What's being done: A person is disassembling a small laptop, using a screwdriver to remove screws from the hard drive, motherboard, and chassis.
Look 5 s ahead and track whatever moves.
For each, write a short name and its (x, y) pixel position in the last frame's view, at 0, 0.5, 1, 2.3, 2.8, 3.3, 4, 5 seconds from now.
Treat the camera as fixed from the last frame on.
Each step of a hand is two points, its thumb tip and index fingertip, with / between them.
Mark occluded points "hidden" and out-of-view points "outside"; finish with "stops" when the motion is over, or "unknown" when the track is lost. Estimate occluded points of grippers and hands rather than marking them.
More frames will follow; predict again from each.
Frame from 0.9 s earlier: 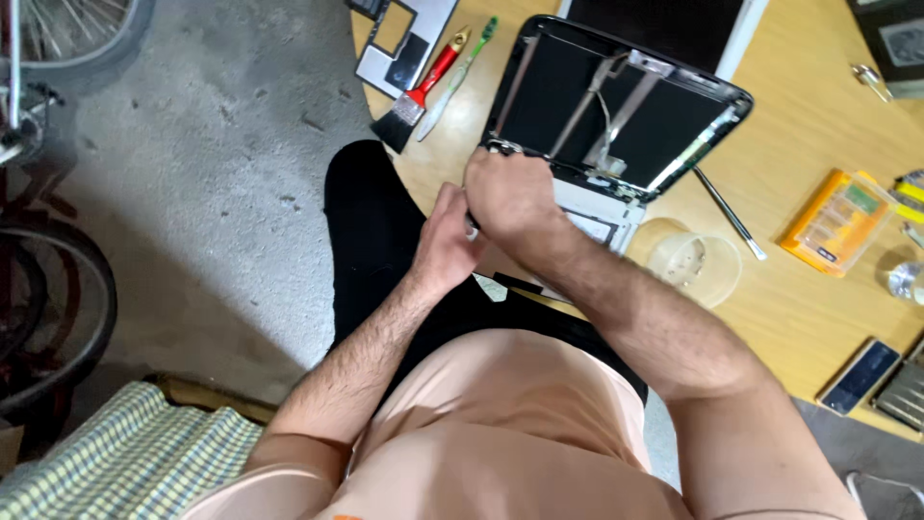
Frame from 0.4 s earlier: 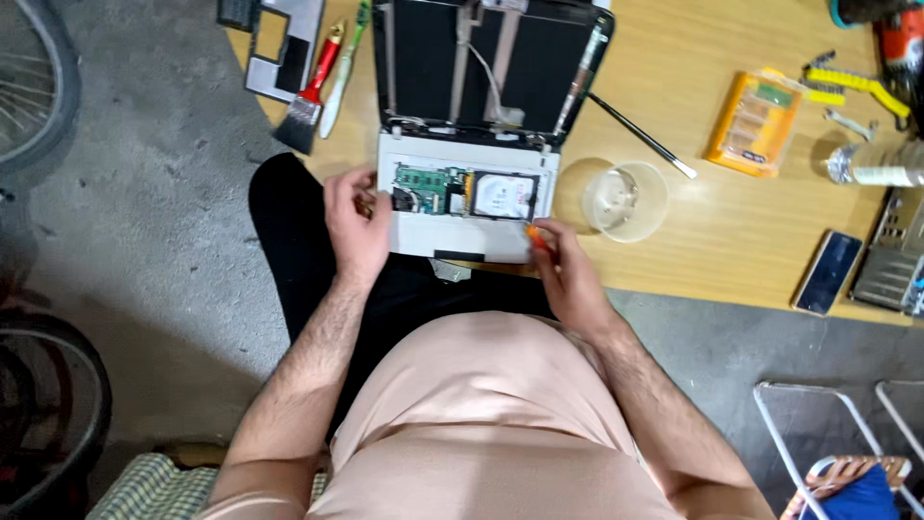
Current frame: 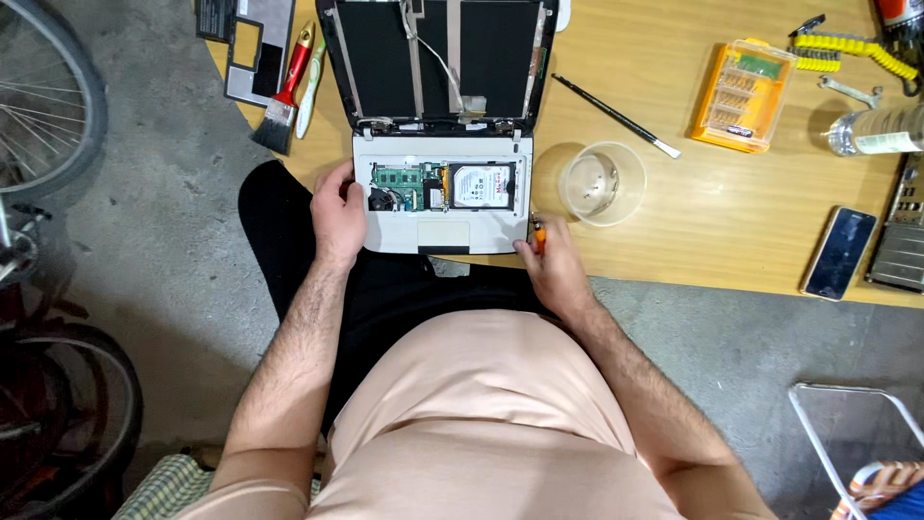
small white laptop with open black lid: (442, 133) (466, 150) (470, 141) (451, 154) (458, 210) (460, 218) (454, 206) (448, 185)
orange-handled screwdriver: (539, 235) (559, 253) (559, 245) (565, 228) (583, 268) (576, 234) hidden (573, 196)
left hand: (358, 185)/(356, 164) (373, 187)/(376, 176) (376, 177)/(376, 171) (363, 190)/(360, 176) (370, 230)/(364, 213) (380, 241)/(372, 213) (405, 98)/(381, 58) (400, 38)/(397, 40)
right hand: (518, 243)/(535, 245) (531, 260)/(555, 256) (533, 254)/(556, 257) (534, 239)/(558, 238) (538, 292)/(571, 285) (568, 241)/(572, 240) (530, 148)/(533, 126) (546, 37)/(570, 22)

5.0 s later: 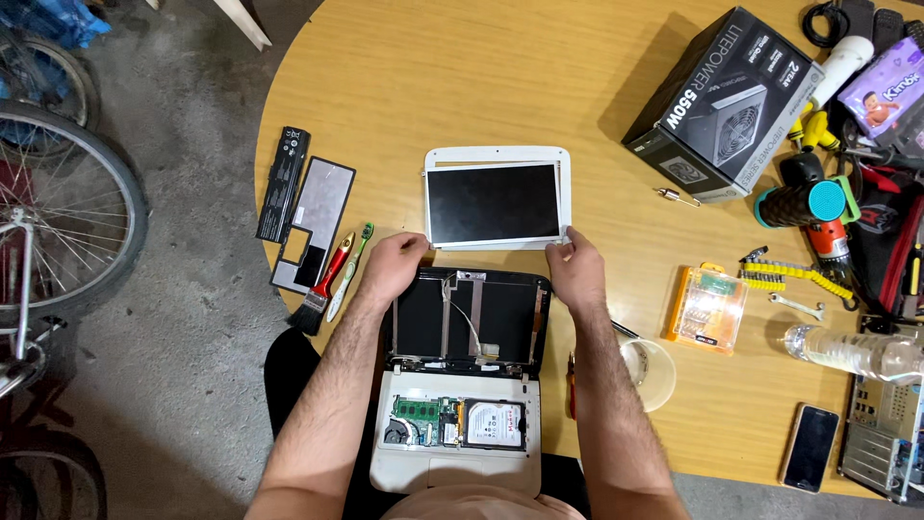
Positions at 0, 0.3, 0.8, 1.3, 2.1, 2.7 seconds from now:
black LCD screen panel: (494, 204) (491, 210) (498, 218) (502, 219) (504, 229) (606, 195)
white screen bezel: (498, 195) (498, 195) (498, 195) (498, 195) (497, 207) (489, 214)
left hand: (430, 244)/(426, 239) (424, 246)/(425, 238) (427, 246)/(429, 242) (437, 240)/(409, 212) (445, 243)/(407, 204) (416, 254)/(414, 233)
right hand: (549, 246)/(567, 231) (555, 248)/(562, 239) (558, 245)/(558, 246) (565, 239)/(561, 240) (575, 237)/(564, 237) (665, 263)/(660, 244)

